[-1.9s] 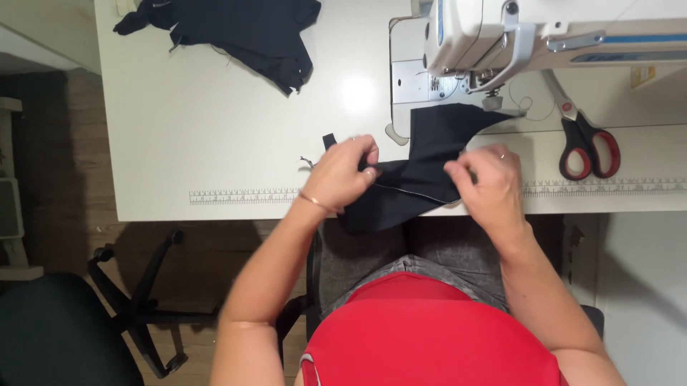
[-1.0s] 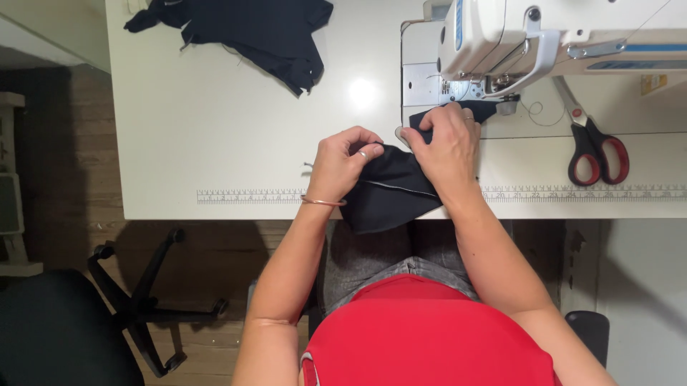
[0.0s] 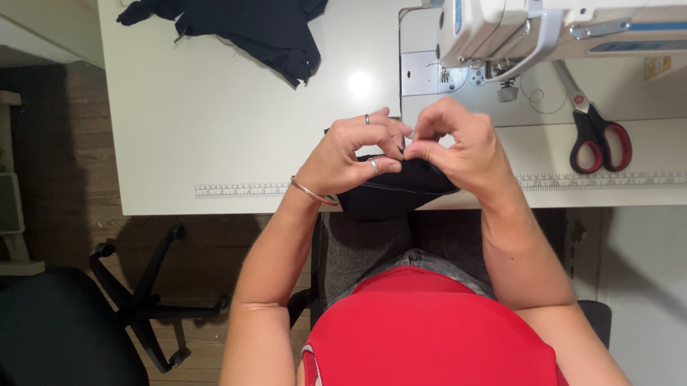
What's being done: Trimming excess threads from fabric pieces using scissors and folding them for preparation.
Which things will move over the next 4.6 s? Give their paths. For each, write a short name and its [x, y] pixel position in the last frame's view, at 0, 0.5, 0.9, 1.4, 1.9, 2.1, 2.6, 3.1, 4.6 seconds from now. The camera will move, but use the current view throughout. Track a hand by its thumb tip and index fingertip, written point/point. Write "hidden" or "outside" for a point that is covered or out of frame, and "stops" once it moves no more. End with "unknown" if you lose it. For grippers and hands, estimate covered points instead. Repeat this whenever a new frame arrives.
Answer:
black fabric piece with gray seam: [395, 184] [380, 172] [373, 175] [378, 174] [391, 180] [397, 179] [413, 182] [421, 182] [423, 185]
left hand: [406, 167]/[398, 161] [364, 134]/[357, 131] [356, 134]/[349, 132] [362, 144]/[354, 141] [370, 148]/[363, 145] [370, 144]/[366, 137] [396, 147]/[397, 147] [410, 164]/[409, 144] [401, 151]/[396, 157]
right hand: [403, 145]/[417, 132] [408, 152]/[419, 130] [391, 153]/[401, 135] [402, 153]/[414, 153] [425, 163]/[416, 171] [430, 161]/[419, 165] [441, 161]/[427, 165] [450, 160]/[432, 168] [460, 164]/[431, 167]

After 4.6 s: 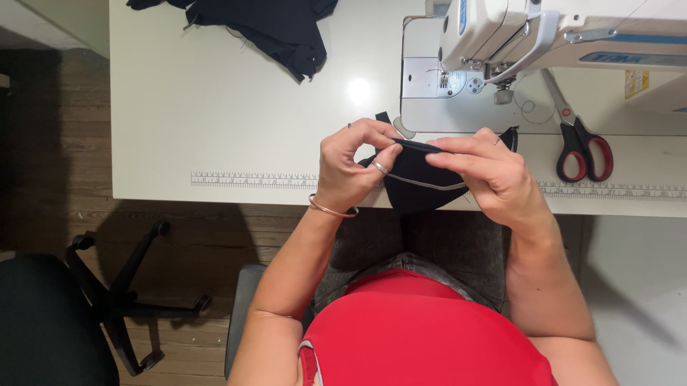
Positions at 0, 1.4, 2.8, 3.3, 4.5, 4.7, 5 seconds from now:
black fabric piece with gray seam: [419, 178] [367, 140] [363, 119] [362, 118] [363, 109] [360, 106] [361, 97]
left hand: [400, 144]/[395, 149] [435, 123]/[439, 115] [423, 116]/[442, 93] [425, 120]/[443, 95] [410, 117]/[442, 103] [410, 110]/[439, 94] [420, 102]/[429, 88]
right hand: [454, 159]/[428, 160] [432, 148]/[435, 122] [627, 152]/outside [647, 157]/[686, 125] [455, 141]/[431, 133] [453, 134]/[432, 127] [452, 124]/[434, 116]

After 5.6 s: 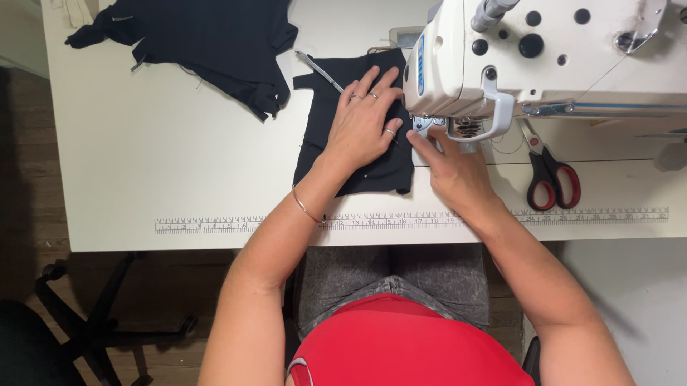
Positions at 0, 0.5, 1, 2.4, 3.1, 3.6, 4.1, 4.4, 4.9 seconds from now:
black fabric piece with gray seam: [327, 123] [324, 112] [313, 98] [295, 199] [240, 200] [210, 201] [274, 187] [272, 195] [271, 218]
left hand: [396, 121]/[399, 99] [392, 102]/[406, 70] [381, 82]/[394, 47] [214, 177]/[223, 157] [229, 210]/[215, 194] [186, 275]/[191, 259] [201, 192]/[180, 178] [188, 180]/[187, 182] [201, 232]/[194, 215]
right hand: [444, 154]/[414, 135] [442, 158]/[408, 132] [544, 195]/[557, 180] [558, 183]/[558, 165] [244, 142]/[251, 137] [315, 158]/[321, 165] [369, 173]/[375, 171] [355, 178]/[356, 181] [359, 192]/[358, 175]

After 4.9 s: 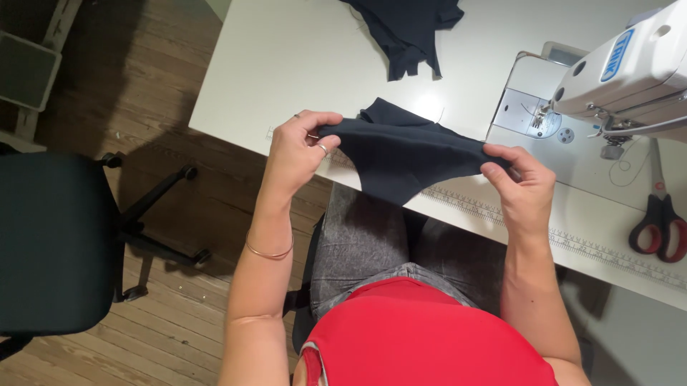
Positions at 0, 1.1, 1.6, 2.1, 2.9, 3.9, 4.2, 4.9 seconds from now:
black fabric piece with gray seam: [403, 150] [376, 129] stops
black triangular fabric piece: [403, 26] outside outside outside [349, 15] [460, 152] [459, 155] [441, 170]
left hand: [337, 139]/[341, 121] outside outside outside outside [371, 172]/[379, 169] [368, 180]/[376, 184] [394, 2]/outside
right hand: [482, 161]/[488, 146] [465, 169]/[465, 169] [449, 50]/[451, 52] [464, 53]/[457, 61] [358, 91]/[356, 101] [558, 214]/[540, 213] [541, 188]/[523, 175] [455, 141]/[454, 123]

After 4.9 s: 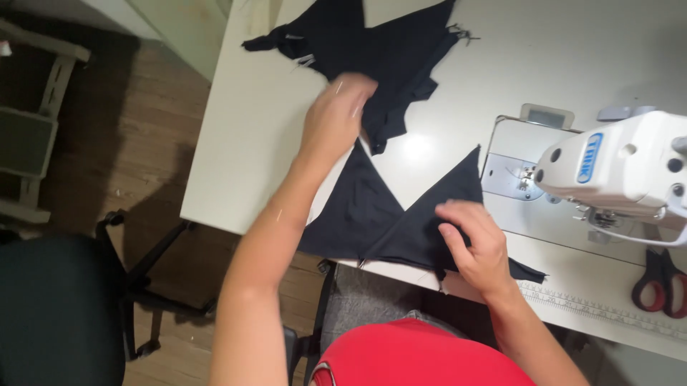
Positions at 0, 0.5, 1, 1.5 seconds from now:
black triangular fabric piece: [403, 59] [419, 61] [345, 168] [294, 244]
left hand: [364, 97]/[376, 90] [428, 11]/[437, 5] [276, 114]/[291, 119] [160, 198]/[172, 200]
right hand: [440, 228]/[437, 209] [470, 225]/[462, 220] [400, 176]/[423, 125] [421, 227]/[428, 215]

